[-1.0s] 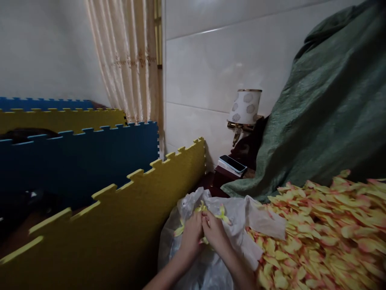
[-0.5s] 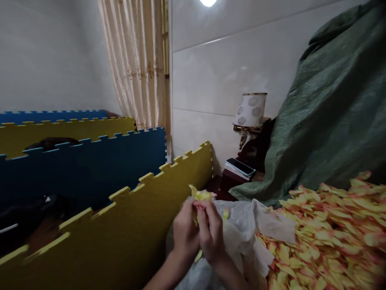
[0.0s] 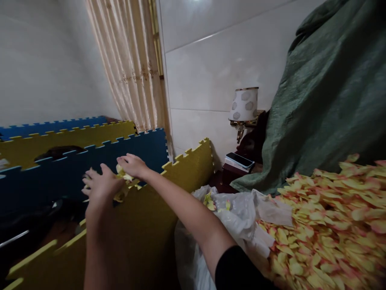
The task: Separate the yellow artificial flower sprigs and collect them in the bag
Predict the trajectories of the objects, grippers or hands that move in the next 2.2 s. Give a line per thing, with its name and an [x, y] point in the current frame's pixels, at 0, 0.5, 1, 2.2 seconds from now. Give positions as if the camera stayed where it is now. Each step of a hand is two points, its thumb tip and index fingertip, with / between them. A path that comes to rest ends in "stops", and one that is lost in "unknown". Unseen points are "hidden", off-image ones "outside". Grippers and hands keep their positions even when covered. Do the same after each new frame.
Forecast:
small bunch of yellow flower sprigs: hidden [209, 229] [210, 229] [211, 221]
left hand: [127, 172]/[101, 165] [114, 170]/[115, 159] [213, 239]/[206, 225] [211, 226]/[212, 228]

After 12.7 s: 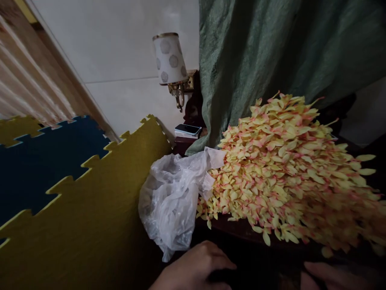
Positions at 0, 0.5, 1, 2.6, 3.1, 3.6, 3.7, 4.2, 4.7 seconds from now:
small yellow and pink flower piece: hidden hidden hidden [241, 224] [251, 232] [248, 230] [248, 231] [245, 232] [238, 227]
left hand: outside/[242, 271] outside outside [225, 284]/[225, 276] [221, 279]/[222, 266] [221, 279]/[225, 266] [226, 282]/[230, 271] [230, 281]/[235, 274] [229, 283]/[236, 276]

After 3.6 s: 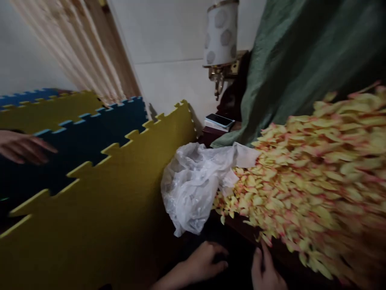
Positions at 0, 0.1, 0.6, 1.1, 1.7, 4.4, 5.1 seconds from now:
small yellow and pink flower piece: [264, 238] [264, 239] [260, 238] [253, 231] [250, 224] [258, 225] [263, 230]
left hand: [225, 269]/[231, 260] [229, 273]/[235, 266] [233, 274]/[240, 271] [231, 275]/[240, 272] [228, 273]/[237, 273] [226, 271]/[228, 278] [226, 272]/[230, 278]
right hand: [258, 250]/[263, 243] [261, 252]/[264, 244] [263, 257]/[262, 243] [249, 250]/[256, 237] [244, 242]/[252, 231] [253, 243]/[258, 232] [251, 245]/[261, 237]

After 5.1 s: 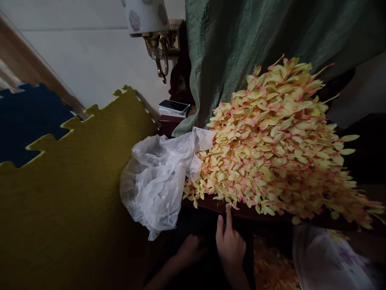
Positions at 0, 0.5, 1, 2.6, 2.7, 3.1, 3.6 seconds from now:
large handful of yellow flower sprigs: hidden [0, 132] [0, 132] [50, 203] [54, 211] [68, 214] [57, 216]
right hand: [221, 218]/[229, 207] [224, 211]/[227, 202] [201, 194]/[187, 185] [100, 154]/[92, 161] [100, 159]/[91, 165] [103, 172]/[99, 175] [94, 167]/[87, 172]

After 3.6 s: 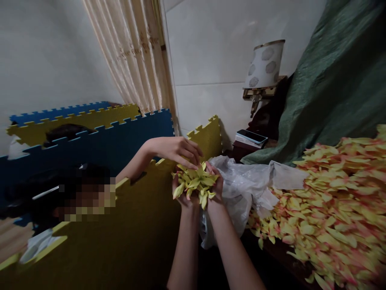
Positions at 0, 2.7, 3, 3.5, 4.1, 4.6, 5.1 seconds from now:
large handful of yellow flower sprigs: [195, 183] outside stops
single yellow flower sprig: hidden hidden hidden outside [269, 289] [258, 277] [249, 268]
left hand: [175, 173]/[177, 167] outside outside outside outside/[270, 283] [261, 274]/[266, 275] [256, 275]/[256, 265]
right hand: [211, 162]/[206, 164] outside outside unknown

